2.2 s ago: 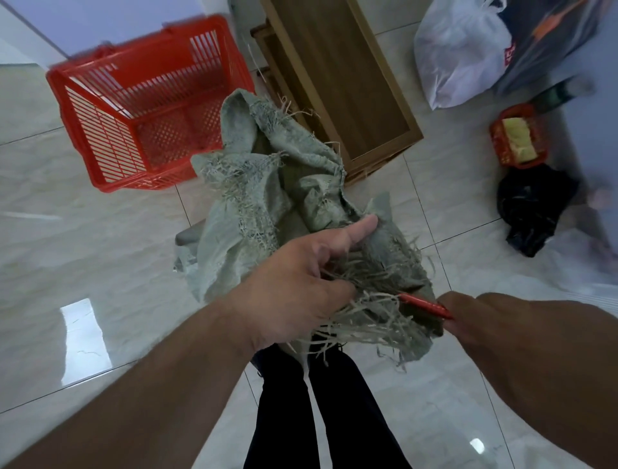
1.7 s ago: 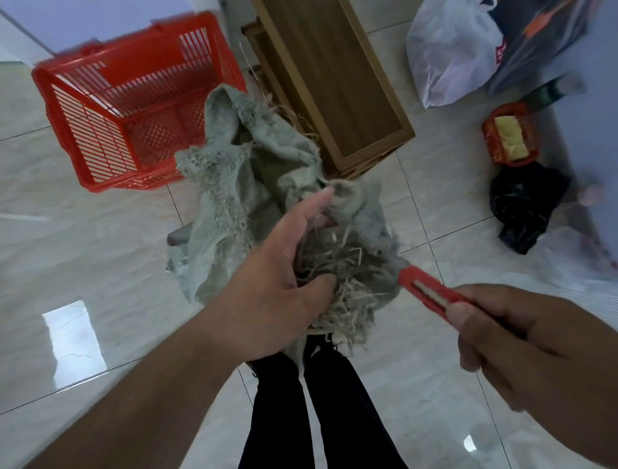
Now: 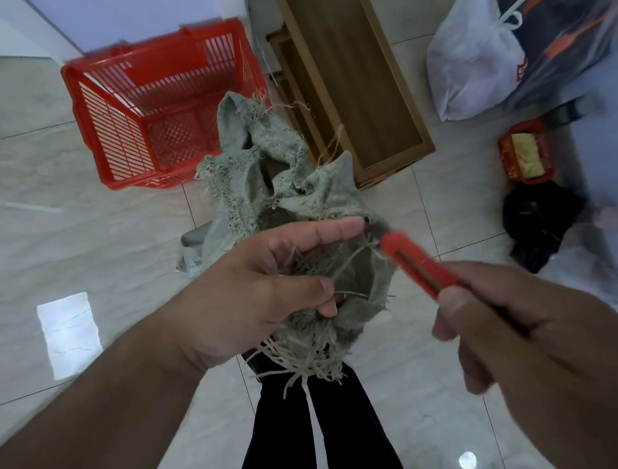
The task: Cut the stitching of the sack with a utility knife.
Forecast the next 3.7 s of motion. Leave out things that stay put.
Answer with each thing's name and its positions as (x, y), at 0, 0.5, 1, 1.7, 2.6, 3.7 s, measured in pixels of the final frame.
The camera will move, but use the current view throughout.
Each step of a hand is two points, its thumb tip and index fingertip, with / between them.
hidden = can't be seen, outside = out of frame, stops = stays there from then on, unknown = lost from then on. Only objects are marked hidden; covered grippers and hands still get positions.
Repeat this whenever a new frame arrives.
green woven sack: hidden hidden hidden (297, 220) (276, 194) (307, 241)
red utility knife: hidden hidden hidden (421, 213) (348, 268) (400, 255)

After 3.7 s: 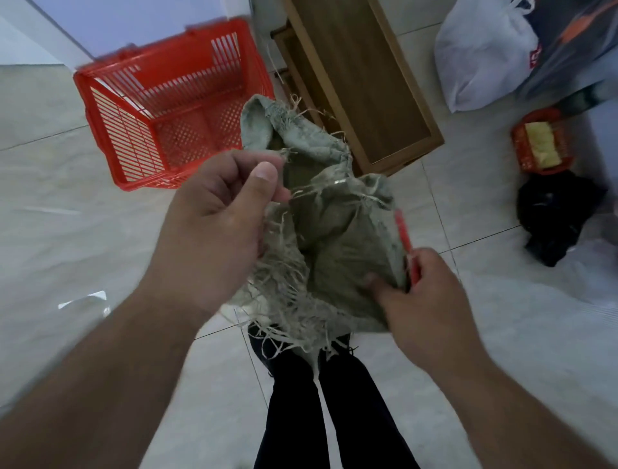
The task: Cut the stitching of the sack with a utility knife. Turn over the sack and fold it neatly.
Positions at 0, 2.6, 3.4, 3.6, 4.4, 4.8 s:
green woven sack: (314, 237) outside outside (80, 131) (82, 127) (16, 173)
red utility knife: (408, 250) outside (41, 238) (74, 211) (88, 151) (93, 65)
left hand: (264, 163)/(283, 170) (61, 174)/(64, 151) (51, 341)/(150, 342) (90, 275)/(141, 263) (119, 267)/(139, 261) outside
right hand: (359, 274)/(387, 274) outside/(62, 32) (5, 108)/outside (35, 126)/outside (63, 107)/(39, 100) (55, 44)/(42, 38)

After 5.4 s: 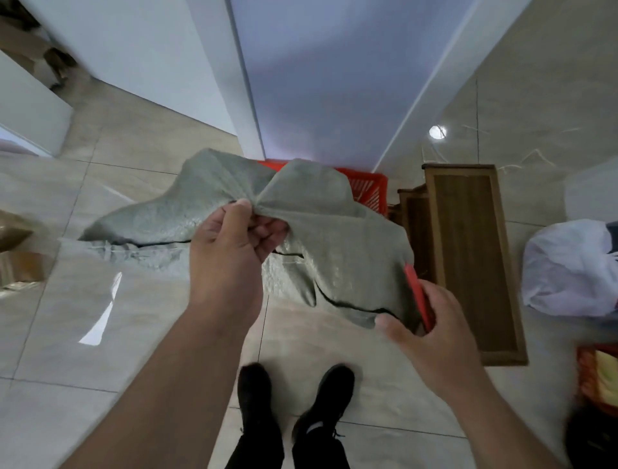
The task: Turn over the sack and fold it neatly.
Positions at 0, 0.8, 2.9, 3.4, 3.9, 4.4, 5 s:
green woven sack: (295, 227) (323, 207) (365, 72) (344, 77) hidden hidden hidden
red utility knife: (419, 298) (536, 71) outside hidden hidden hidden hidden
left hand: (250, 204)/(265, 214) (259, 262)/(230, 276) outside/(294, 109) (311, 149)/(290, 144) outside unknown
right hand: (371, 315)/(399, 289) (468, 97)/(480, 90) outside unknown

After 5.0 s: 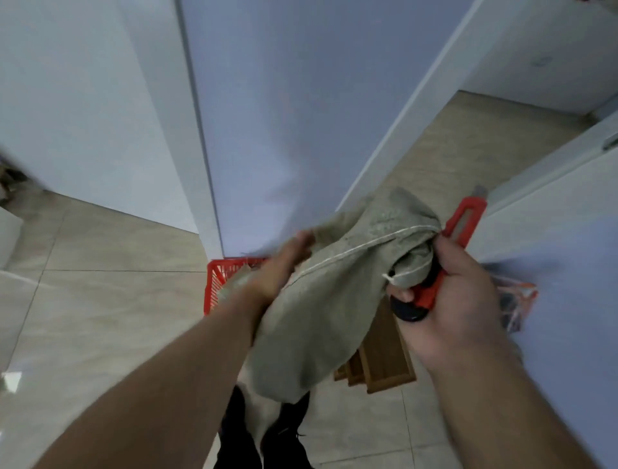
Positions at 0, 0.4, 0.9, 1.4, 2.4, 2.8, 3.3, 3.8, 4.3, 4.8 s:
green woven sack: (328, 295) (325, 319) (333, 360) (401, 448) outside outside hidden hidden hidden hidden
red utility knife: (454, 240) (445, 262) (566, 279) outside outside outside hidden hidden hidden hidden
left hand: (278, 238)/(294, 240) (318, 268)/(328, 277) (226, 344)/(220, 353) (166, 305)/(159, 275) outside outside unknown
right hand: (409, 233)/(402, 241) (403, 255)/(388, 254) (529, 277)/(513, 281) outside outside outside unknown

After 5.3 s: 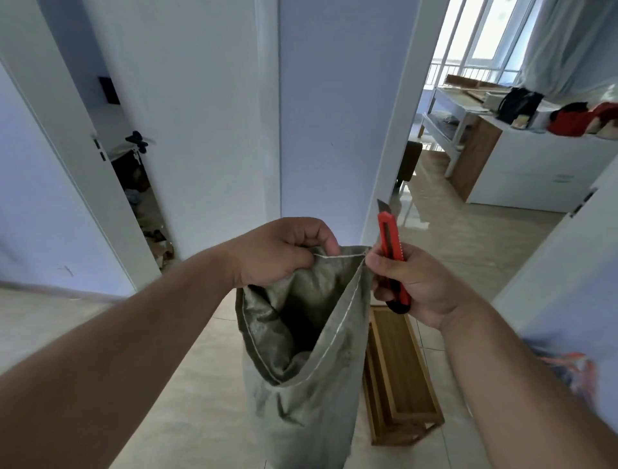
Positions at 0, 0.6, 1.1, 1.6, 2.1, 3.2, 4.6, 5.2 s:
green woven sack: (304, 363) (350, 335) (335, 294) (335, 294) (375, 300) (326, 360) (343, 269) (336, 312)
red utility knife: (391, 251) (429, 221) (487, 190) (472, 176) (551, 167) (401, 285) (476, 194) hidden
left hand: (304, 262)/(334, 256) (315, 315)/(322, 313) (275, 157)/(260, 176) (282, 279)/(295, 269) (303, 293)/(297, 283) (284, 309)/(287, 307) (306, 282)/(307, 256) (300, 249)/(297, 248)
right hand: (363, 261)/(371, 267) (398, 222)/(405, 232) (454, 186)/(455, 204) (434, 179)/(423, 180) (501, 169)/(495, 177) (384, 278)/(373, 292) (436, 202)/(427, 201) (434, 262)/(386, 282)

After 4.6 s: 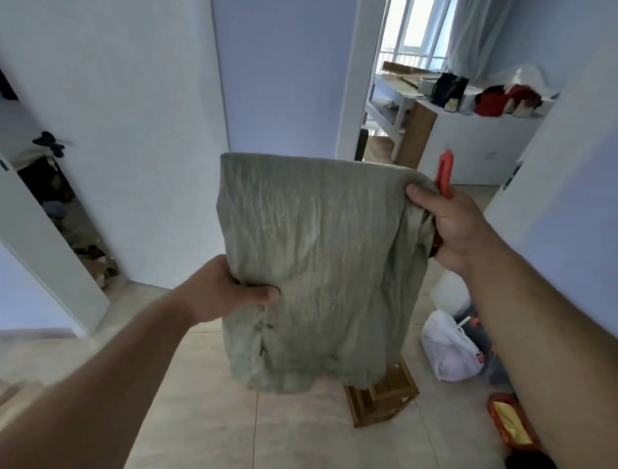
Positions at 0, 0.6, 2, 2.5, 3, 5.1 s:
green woven sack: (319, 271) (317, 318) hidden (324, 247) (343, 335) (278, 315)
red utility knife: (444, 179) hidden hidden hidden (404, 296) hidden
left hand: (281, 292)/(278, 262) (268, 254)/(265, 253) unknown
right hand: (406, 190)/(396, 190) (409, 251)/(364, 277) unknown

